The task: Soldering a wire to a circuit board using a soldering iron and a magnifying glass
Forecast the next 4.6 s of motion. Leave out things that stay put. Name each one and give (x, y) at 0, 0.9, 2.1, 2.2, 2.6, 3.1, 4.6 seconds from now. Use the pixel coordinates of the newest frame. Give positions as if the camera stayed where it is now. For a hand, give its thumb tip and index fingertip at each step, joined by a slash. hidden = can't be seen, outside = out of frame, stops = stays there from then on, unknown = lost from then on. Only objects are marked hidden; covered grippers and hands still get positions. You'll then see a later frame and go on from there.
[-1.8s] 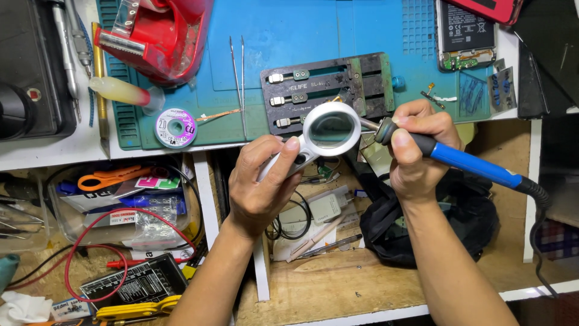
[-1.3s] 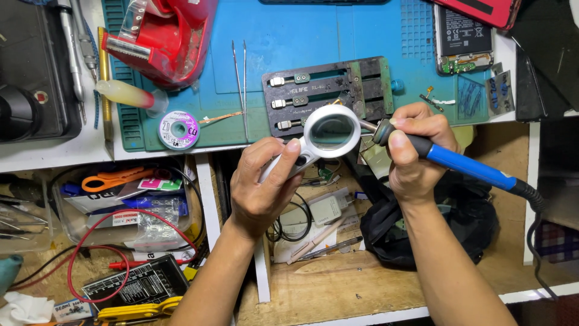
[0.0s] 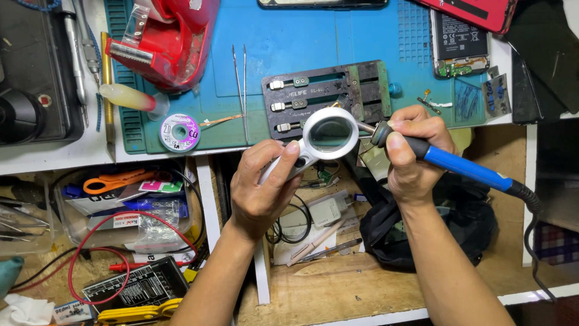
blue soldering iron: (434, 156) (434, 156) (439, 155) (438, 155) (436, 155) (439, 156) (452, 154)
right hand: (393, 132)/(395, 130) (393, 133)/(395, 129) (399, 132)/(402, 131) (398, 131)/(402, 130) (397, 132)/(400, 131) (400, 132)/(404, 131) (415, 136)/(420, 135)

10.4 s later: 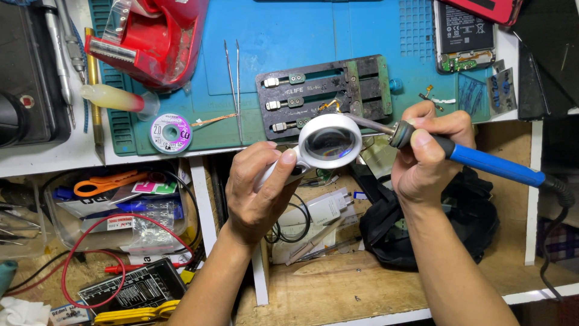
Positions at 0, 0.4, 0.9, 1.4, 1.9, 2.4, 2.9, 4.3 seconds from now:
blue soldering iron: (456, 153) (456, 153) (456, 154) (445, 154) stops
right hand: (419, 135)/(424, 133) (420, 134)/(424, 132) (419, 135)/(422, 133) (404, 133)/(404, 129) (403, 131)/(402, 129) (400, 130)/(401, 128) (399, 129)/(399, 127) (404, 127)/(403, 126)

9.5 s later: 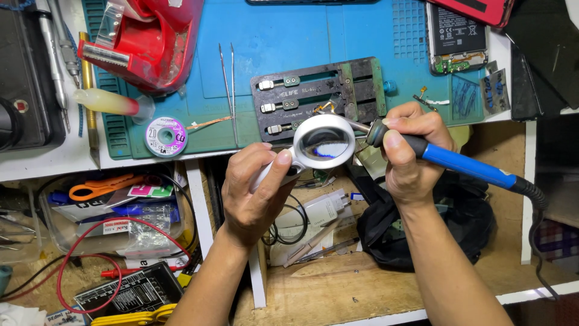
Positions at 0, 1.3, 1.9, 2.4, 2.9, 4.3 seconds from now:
white magnifying glass: (313, 149) (313, 148) (313, 148) (313, 147) (313, 148) (294, 202)
blue soldering iron: (431, 153) (430, 153) (431, 153) (430, 153) (432, 154) (445, 159)
left hand: (296, 166)/(291, 156) (297, 167)/(291, 155) (296, 166)/(292, 156) (296, 166)/(292, 156) (296, 167)/(292, 155) (273, 209)/(219, 255)
right hand: (392, 130)/(391, 128) (390, 130)/(390, 128) (391, 130)/(391, 128) (390, 130)/(390, 128) (393, 130)/(392, 126) (418, 134)/(424, 119)

